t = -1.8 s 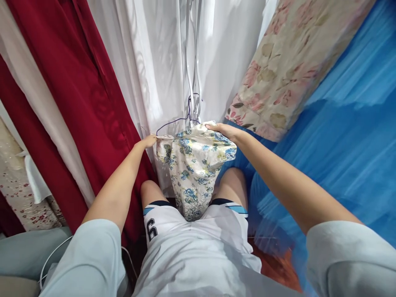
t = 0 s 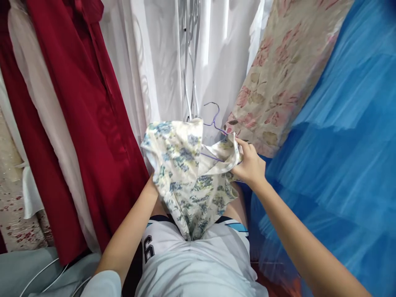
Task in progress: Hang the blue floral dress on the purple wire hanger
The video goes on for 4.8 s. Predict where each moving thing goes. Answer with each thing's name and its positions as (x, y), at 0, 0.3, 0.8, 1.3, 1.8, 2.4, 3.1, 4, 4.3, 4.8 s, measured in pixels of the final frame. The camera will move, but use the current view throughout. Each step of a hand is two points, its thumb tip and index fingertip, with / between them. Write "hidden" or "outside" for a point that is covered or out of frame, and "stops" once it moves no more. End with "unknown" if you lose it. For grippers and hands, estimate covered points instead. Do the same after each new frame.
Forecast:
blue floral dress: (189, 177) (189, 176) (190, 180) (191, 188) (196, 179) (200, 177) (201, 183) (206, 179) (222, 181) (203, 216)
purple wire hanger: (213, 139) (198, 138) (203, 143) (200, 148) stops
right hand: (228, 161)/(233, 139) (224, 158)/(221, 135) (230, 161)/(228, 140) (228, 167)/(222, 147) unknown

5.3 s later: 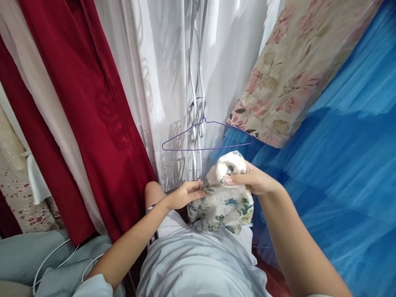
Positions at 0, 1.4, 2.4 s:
blue floral dress: (223, 198) (192, 181) (185, 179)
left hand: (205, 192)/(209, 193) (149, 145)/(153, 147) (154, 119)/(162, 117)
right hand: (226, 179)/(225, 175) (217, 159)/(218, 159) (205, 160)/(208, 164)

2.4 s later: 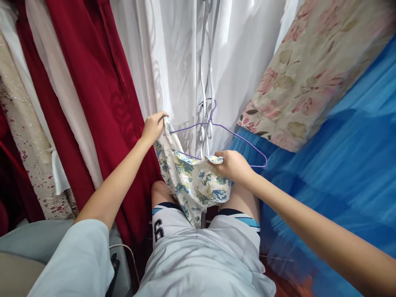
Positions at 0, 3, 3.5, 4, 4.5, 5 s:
blue floral dress: (192, 180) (201, 173) (191, 172) (194, 174) (202, 168) (200, 173)
purple wire hanger: (212, 142) hidden hidden (203, 140) stops
right hand: (212, 162)/(215, 166) (212, 224)/(204, 229) (201, 189)/(205, 194) (208, 193)/(212, 206) (206, 183)/(204, 194) (207, 131)/(205, 135)

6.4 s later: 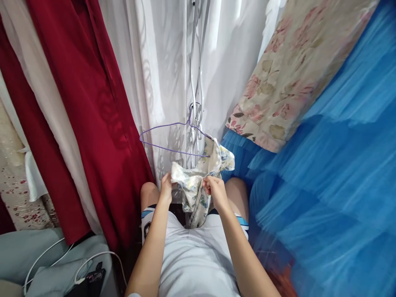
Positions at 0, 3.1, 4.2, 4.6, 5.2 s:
blue floral dress: (201, 177) (142, 199) (196, 176) (197, 172) (196, 170)
purple wire hanger: (184, 138) (149, 155) (205, 139) stops
left hand: (175, 171)/(176, 174) (171, 121)/(180, 136) (161, 166)/(168, 162) (169, 178)/(168, 175) (174, 182)/(172, 179)
right hand: (205, 178)/(203, 187) (192, 174)/(191, 137) (226, 159)/(228, 133) (200, 183)/(198, 190) (199, 183)/(199, 188)

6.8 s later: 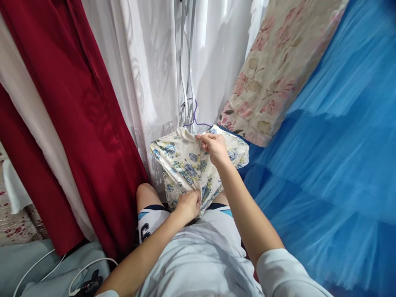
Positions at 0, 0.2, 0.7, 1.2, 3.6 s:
blue floral dress: (197, 167) (198, 170) (196, 173) (200, 174) (188, 174)
purple wire hanger: (196, 126) (196, 126) (196, 126) (196, 126) (196, 134)
left hand: (199, 203)/(200, 202) (192, 158)/(189, 148) (179, 118)/(179, 125) (154, 153)/(155, 163) (165, 143)/(157, 147)
right hand: (200, 136)/(200, 141) (199, 140)/(200, 144) (196, 148)/(198, 153) (203, 166)/(205, 170) (206, 149)/(216, 154)

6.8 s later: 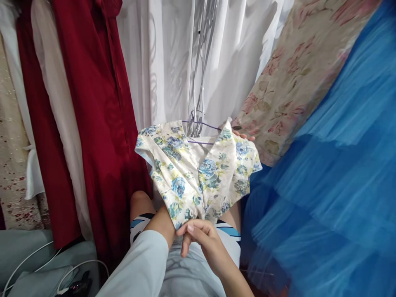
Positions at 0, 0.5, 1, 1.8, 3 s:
blue floral dress: (195, 173) (185, 184) (185, 182) (183, 180) (185, 176)
right hand: (187, 226)/(177, 235) (195, 201)/(198, 197) (195, 193)/(199, 201) (193, 199)/(193, 202) (199, 185)/(196, 186)

